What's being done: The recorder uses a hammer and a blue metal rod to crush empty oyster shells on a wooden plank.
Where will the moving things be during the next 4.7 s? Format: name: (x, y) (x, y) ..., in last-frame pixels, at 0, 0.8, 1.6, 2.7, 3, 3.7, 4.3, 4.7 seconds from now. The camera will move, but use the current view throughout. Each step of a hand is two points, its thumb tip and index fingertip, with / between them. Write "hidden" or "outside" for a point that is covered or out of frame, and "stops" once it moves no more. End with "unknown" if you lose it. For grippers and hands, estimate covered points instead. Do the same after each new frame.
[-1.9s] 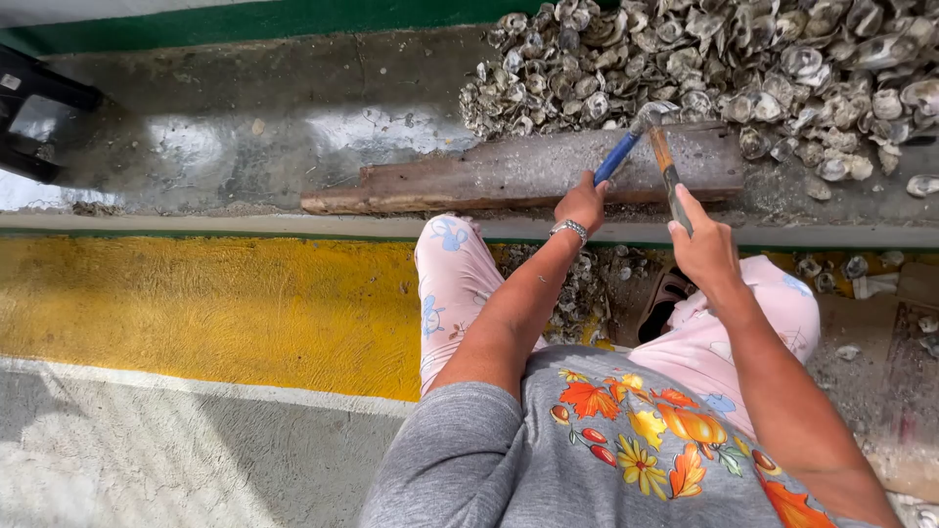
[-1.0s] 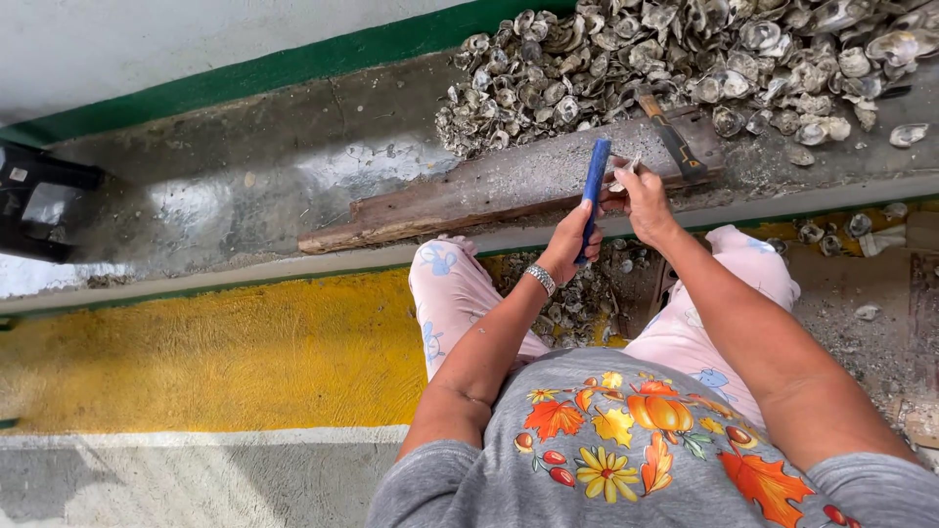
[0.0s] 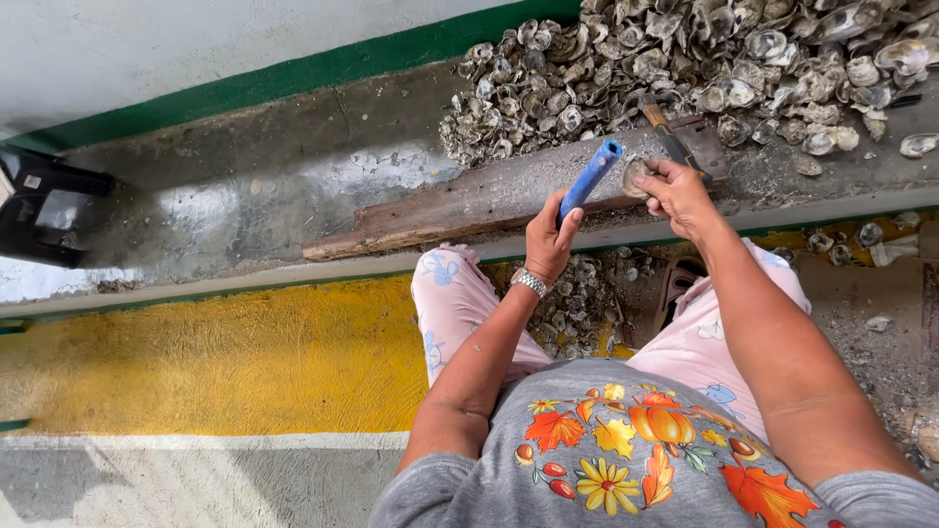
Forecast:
claw hammer: (671, 141) (671, 141) (671, 141) (671, 141) (671, 141) (671, 141) (655, 153) (579, 181)
blue metal rod: (584, 185) (530, 180) (502, 191) (535, 201) (530, 201) (528, 191) (550, 200) (550, 202)
large pale oyster shell: (638, 177) (663, 179) hidden hidden hidden hidden hidden hidden
left hand: (580, 209)/(574, 195) (528, 205)/(527, 205) (507, 207)/(513, 217) (530, 218)/(526, 218) (526, 218)/(526, 220) (525, 212)/(524, 211) (543, 217)/(537, 213) (544, 219)/(535, 215)
right hand: (638, 177)/(639, 166) (663, 184)/(665, 163) (805, 400)/(808, 383) (735, 145)/(739, 141) (768, 136)/(784, 122) (603, 193)/(599, 183) (666, 191)/(676, 179) (618, 235)/(621, 191)

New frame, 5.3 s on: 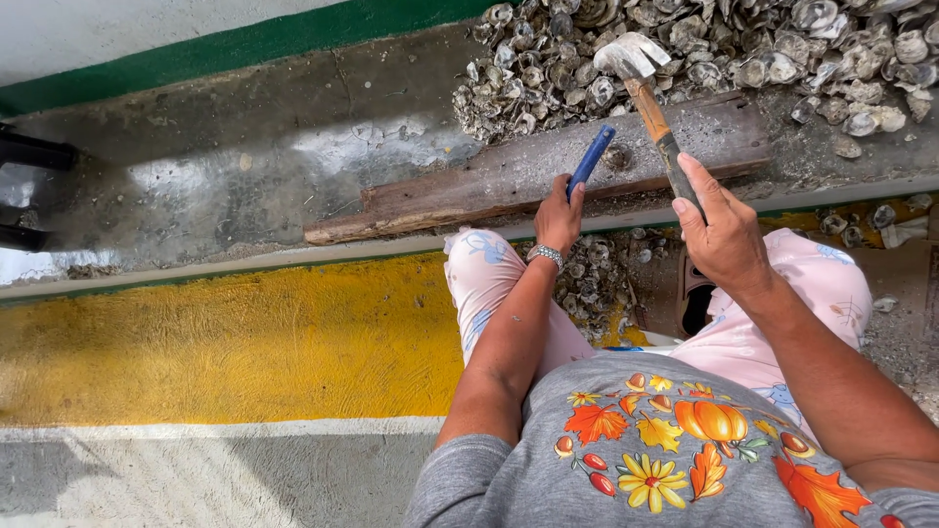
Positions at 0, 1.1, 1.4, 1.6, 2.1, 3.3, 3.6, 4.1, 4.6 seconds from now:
claw hammer: (663, 136) (682, 140) (673, 140) (677, 139) (676, 140) (666, 135) (678, 136) (716, 125) (668, 174)
blue metal rod: (587, 164) (581, 165) (546, 156) (521, 136) (531, 129) (605, 162) stops
small gray oyster shell: hidden hidden hidden hidden (607, 93) (613, 152) stops
left hand: (580, 184)/(568, 177) (576, 183)/(565, 181) (549, 173)/(553, 179) (521, 146)/(532, 150) (537, 145)/(546, 148) (597, 183)/(586, 177) (594, 178)/(579, 170) stops
right hand: (677, 203)/(685, 156) (680, 186)/(698, 147) (666, 192)/(688, 145) (665, 190)/(687, 154) (605, 102)/(609, 86) (653, 171)/(675, 145) (669, 174)/(680, 167) (708, 173)/(700, 166) (676, 218)/(684, 215)

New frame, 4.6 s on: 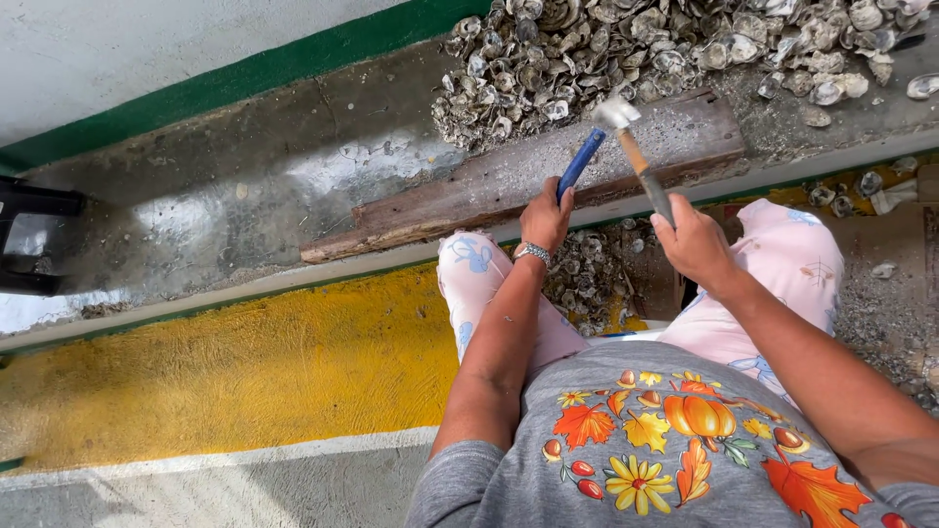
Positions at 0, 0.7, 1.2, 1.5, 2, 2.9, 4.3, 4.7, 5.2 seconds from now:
claw hammer: (643, 172) (663, 142) (674, 146) stops
blue metal rod: (577, 167) (556, 167) (525, 175) (528, 176) (518, 182) (519, 177) (511, 165) (511, 163) (521, 165)
gray oyster shell: hidden hidden hidden hidden hidden hidden hidden (532, 95) (581, 147)
left hand: (570, 187)/(558, 181) (554, 178)/(564, 187) (544, 193)/(538, 193) (547, 197)/(540, 197) (538, 200)/(531, 202) (533, 198)/(522, 202) (535, 178)/(531, 182) stops
right hand: (655, 214)/(664, 210) (672, 177)/(694, 154) (613, 158)/(603, 136) (614, 155)/(607, 137) (699, 187)/(692, 186) (621, 176)/(628, 168) (545, 114)/(552, 102) (532, 95)/(537, 91) (590, 147)/(591, 135)

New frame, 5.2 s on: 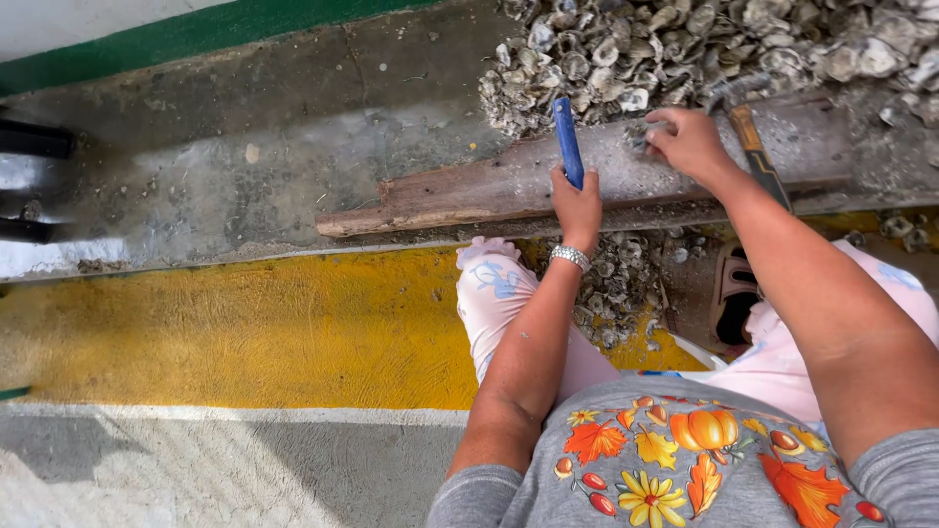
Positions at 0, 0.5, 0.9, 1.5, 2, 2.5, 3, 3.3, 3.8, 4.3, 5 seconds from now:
claw hammer: (757, 155) (742, 145) (718, 175) (704, 178) (673, 170) (678, 157) (674, 170) (674, 170) (734, 145) stops
blue metal rod: (569, 150) (612, 154) (610, 153) (600, 149) (609, 155) (608, 156) (608, 161) (609, 160) (644, 167) (667, 175) (669, 185)
gray oyster shell: (643, 136) (634, 141) (634, 141) (634, 141) (634, 141) (634, 141) (634, 141) (634, 141) (634, 141) (714, 157) (715, 163)
left hand: (591, 168)/(576, 165) (607, 176)/(604, 171) (604, 178)/(595, 167) (594, 173)/(589, 165) (605, 178)/(595, 167) (606, 179)/(596, 170) (606, 181)/(597, 175) (605, 180)/(596, 178) (638, 192)/(630, 183) (659, 200)/(647, 193) (657, 211)/(646, 187)
right hand: (650, 134)/(651, 120) (733, 177)/(750, 169) (710, 209)/(718, 207) (700, 214)/(710, 181) (678, 202)/(679, 154) (683, 198)/(681, 147) (685, 196)/(679, 149) (692, 203)/(684, 156) (734, 164)/(741, 141) (720, 146)/(715, 147) (722, 148)/(716, 141)

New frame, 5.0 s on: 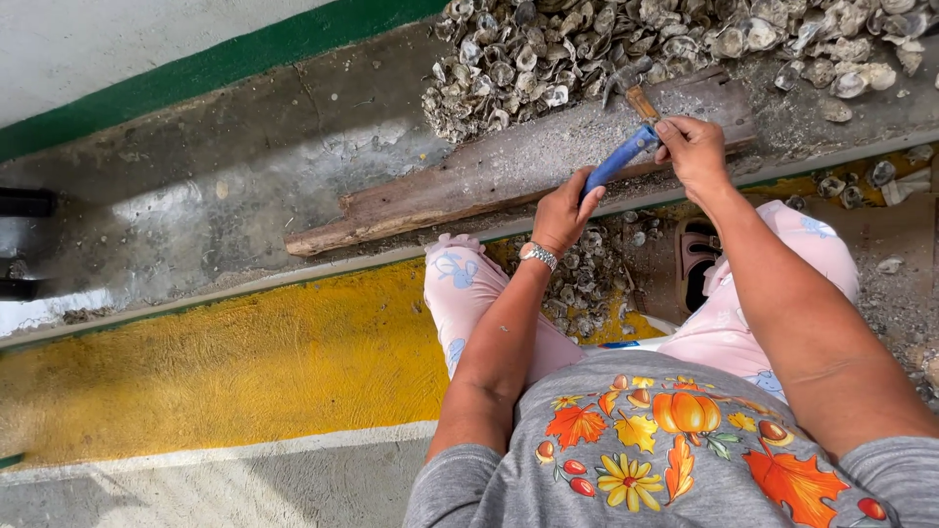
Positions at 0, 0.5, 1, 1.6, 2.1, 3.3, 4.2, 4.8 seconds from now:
claw hammer: (650, 117) (650, 117) (650, 117) (650, 117) (650, 117) (650, 117) (651, 126) (631, 132)
blue metal rod: (612, 164) (512, 143) (497, 145) (500, 137) (501, 137) (539, 131) (566, 137) (564, 138)
gray oyster shell: (650, 139) (837, 121) hidden hidden hidden hidden hidden hidden
left hand: (603, 189)/(593, 169) (522, 152)/(533, 159) (502, 146)/(513, 148) (504, 139)/(516, 148) (505, 138)/(518, 145) (545, 150)/(536, 145) (565, 159)/(552, 149) (563, 163)/(546, 147)
right hand: (657, 126)/(651, 121) (853, 118)/(852, 113) (893, 190)/(888, 192) (601, 49)/(604, 47) (582, 43)/(589, 55) (670, 154)/(698, 118) (665, 167)/(667, 153) (650, 175)/(656, 147)

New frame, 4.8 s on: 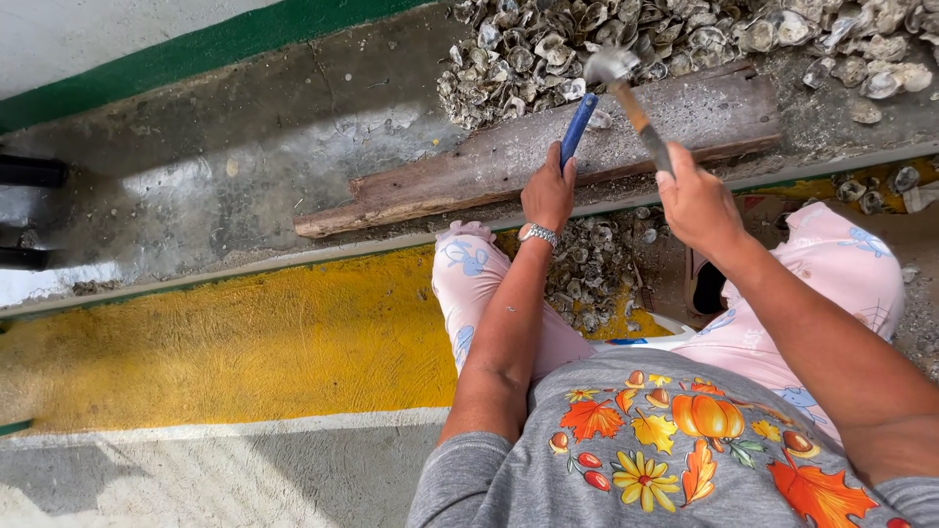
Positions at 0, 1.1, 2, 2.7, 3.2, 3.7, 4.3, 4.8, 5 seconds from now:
claw hammer: (646, 131) (700, 102) (657, 96) stops
blue metal rod: (574, 133) (580, 136) (598, 128) (587, 126) (529, 107) (504, 130) (510, 140) stops
whitish oyster shell: (600, 119) (600, 119) (664, 111) (676, 116) (892, 217) hidden hidden hidden hidden
left hand: (572, 159)/(555, 142) (579, 158)/(566, 142) (593, 156)/(586, 131) (583, 153)/(573, 130) (538, 131)/(535, 120) (526, 133)/(524, 139) (532, 142)/(528, 144) stops
right hand: (663, 175)/(670, 146) (706, 132)/(724, 107) (676, 117)/(677, 131) (692, 107)/(700, 115) (889, 226)/(894, 224) (866, 212)/(870, 204) (832, 221)/(841, 229) (803, 195)/(815, 197) (751, 129)/(760, 127)

